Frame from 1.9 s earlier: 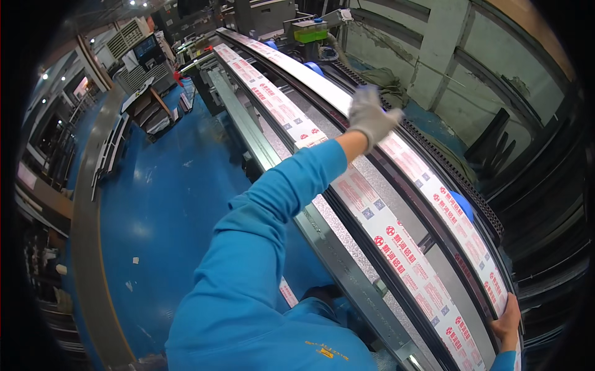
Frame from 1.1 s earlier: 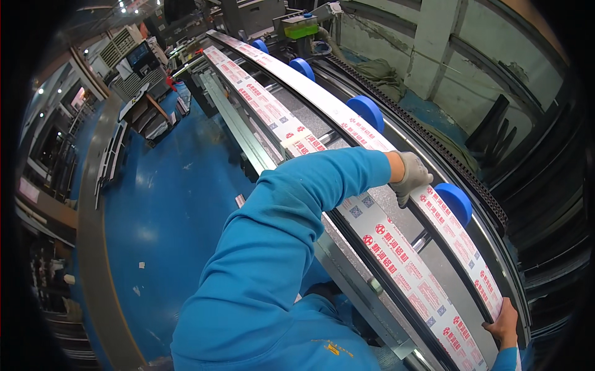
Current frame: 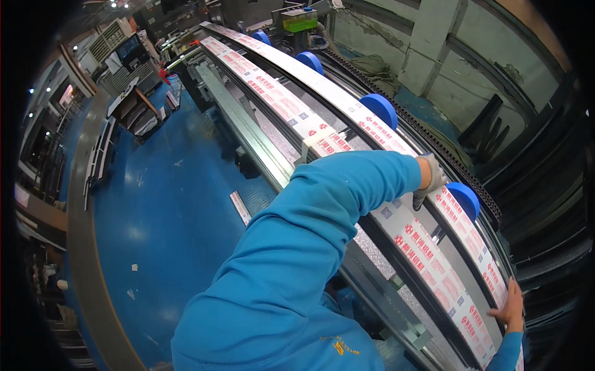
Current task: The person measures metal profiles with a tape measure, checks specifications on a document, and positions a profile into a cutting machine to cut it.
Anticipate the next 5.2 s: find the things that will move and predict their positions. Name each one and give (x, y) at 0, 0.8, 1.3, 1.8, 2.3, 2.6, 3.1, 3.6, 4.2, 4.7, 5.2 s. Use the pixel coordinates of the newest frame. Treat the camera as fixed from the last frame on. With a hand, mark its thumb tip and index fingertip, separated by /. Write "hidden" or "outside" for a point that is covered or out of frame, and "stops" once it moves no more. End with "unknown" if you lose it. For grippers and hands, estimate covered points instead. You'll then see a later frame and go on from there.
long film-covered aluminium profile: (390, 141) (222, 20) stops
orange tape measure: hidden hidden (192, 43) (192, 43) (192, 43) (192, 43) (190, 44) (168, 48) (147, 53) (120, 89) (118, 90)
left hand: (416, 203)/(437, 179) (240, 321)/(249, 310) (200, 295)/(210, 289) (135, 216)/(139, 207) (122, 172)/(124, 166) (121, 142)/(122, 138) (129, 119)/(130, 117) (129, 103)/(131, 102) (131, 88)/(134, 88) (125, 92)/(124, 95) (124, 95)/(123, 96)
right hand: (492, 314)/(511, 283) (287, 361)/(281, 360) (225, 321)/(222, 320) (143, 204)/(140, 201) (181, 58)/(182, 54) (212, 32)/(219, 27) (198, 34)/(203, 31) (191, 35)/(196, 35) (160, 47)/(165, 47) (126, 86)/(128, 89) (120, 93)/(125, 92)

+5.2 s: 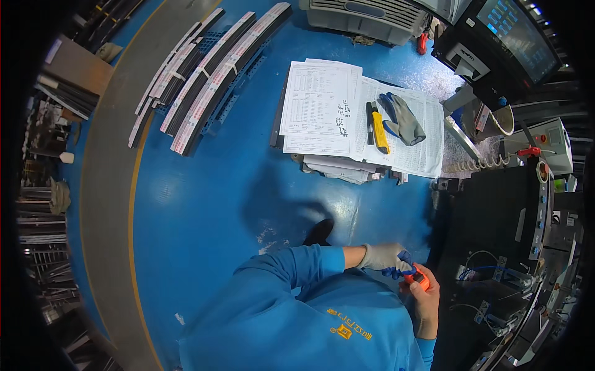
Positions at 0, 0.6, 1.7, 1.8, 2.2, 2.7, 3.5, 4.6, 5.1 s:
orange tape measure: (418, 279) (412, 272) (373, 315) (367, 331) outside outside outside outside outside
left hand: (406, 270)/(400, 272) (399, 254)/(396, 257) (378, 293)/(376, 294) (380, 315)/(376, 316) outside outside outside outside outside
right hand: (409, 285)/(414, 265) (400, 283)/(410, 260) (375, 327)/(388, 317) (367, 341)/(377, 333) outside outside outside outside outside

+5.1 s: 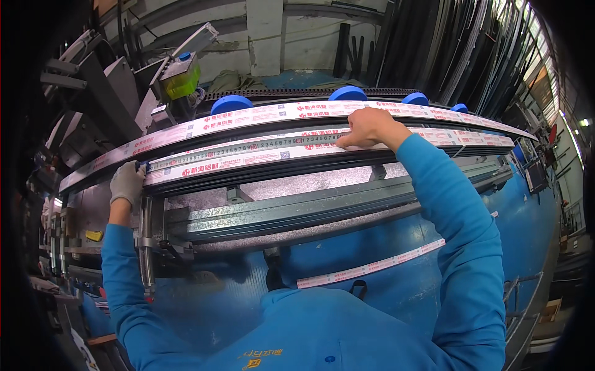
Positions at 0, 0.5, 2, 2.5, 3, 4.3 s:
orange tape measure: (368, 140) (368, 139) (362, 138) (429, 132) (422, 134) (456, 134)
left hand: (140, 167)/(136, 172) (141, 166)/(137, 173) (130, 161)/(126, 167) (299, 148)/(295, 147) (303, 147)/(299, 142) (302, 158)/(302, 150)
right hand: (340, 143)/(362, 136) (333, 145)/(357, 139) (337, 138)/(344, 142) (421, 128)/(420, 130) (416, 130)/(415, 131) (447, 138)/(451, 136)

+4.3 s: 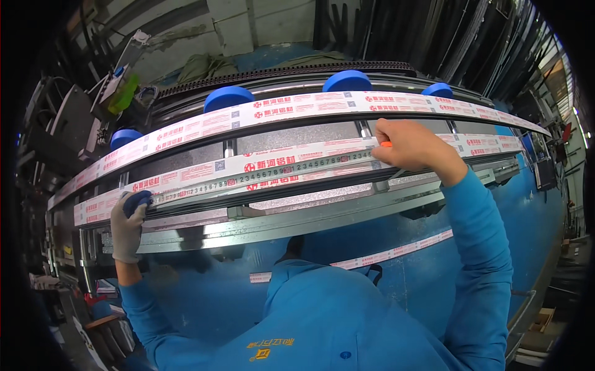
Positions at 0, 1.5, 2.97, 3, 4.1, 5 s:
orange tape measure: (387, 147) (408, 158) (413, 158) (413, 158) (504, 145) (496, 154)
left hand: (142, 209)/(146, 197) (143, 210)/(145, 199) (141, 215)/(142, 200) (141, 215)/(142, 200) (354, 161)/(360, 148) (340, 176)/(350, 156)
right hand: (376, 149)/(388, 145) (376, 156)/(402, 155) (379, 162)/(403, 160) (379, 163)/(403, 160) (494, 142)/(492, 142) (484, 144)/(488, 147)

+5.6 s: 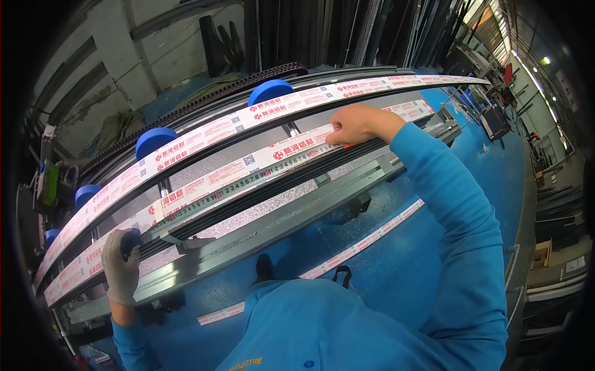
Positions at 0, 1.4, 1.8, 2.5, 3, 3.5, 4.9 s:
orange tape measure: (348, 144) (360, 134) (390, 162) (455, 121) (443, 110) stops
left hand: (135, 255)/(132, 235) (136, 257)/(131, 238) (146, 247)/(143, 229) (313, 147)/(319, 136) (318, 152)/(325, 139) (309, 157)/(315, 142) (305, 160)/(311, 143)
right hand: (331, 139)/(349, 135) (339, 142)/(354, 139) (372, 162)/(383, 159) (445, 121)/(444, 120) (431, 113)/(431, 112) (427, 107)/(429, 107) (425, 109)/(429, 113)

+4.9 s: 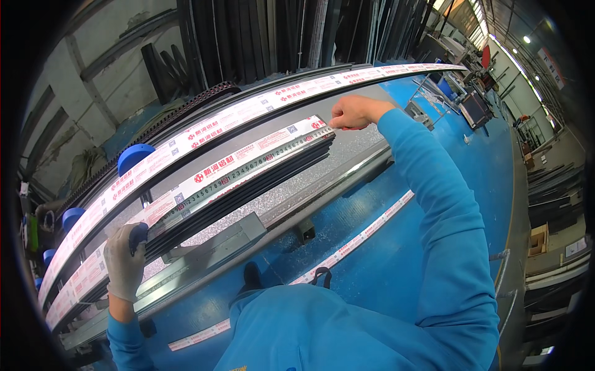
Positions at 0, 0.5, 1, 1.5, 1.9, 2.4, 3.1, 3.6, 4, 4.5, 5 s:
orange tape measure: (342, 126) (352, 119) (344, 117) (363, 159) (343, 298) (313, 336) outside outside outside outside outside
left hand: (140, 246)/(139, 229) (141, 248)/(140, 231) (143, 247)/(141, 230) (149, 260)/(148, 247) (232, 345)/(228, 340) outside outside outside outside unknown
right hand: (334, 125)/(344, 128) (330, 126)/(342, 123) (331, 127)/(341, 120) (351, 158)/(370, 163) (346, 305)/(339, 292) (317, 339)/(303, 331) outside outside outside outside outside/(127, 369)

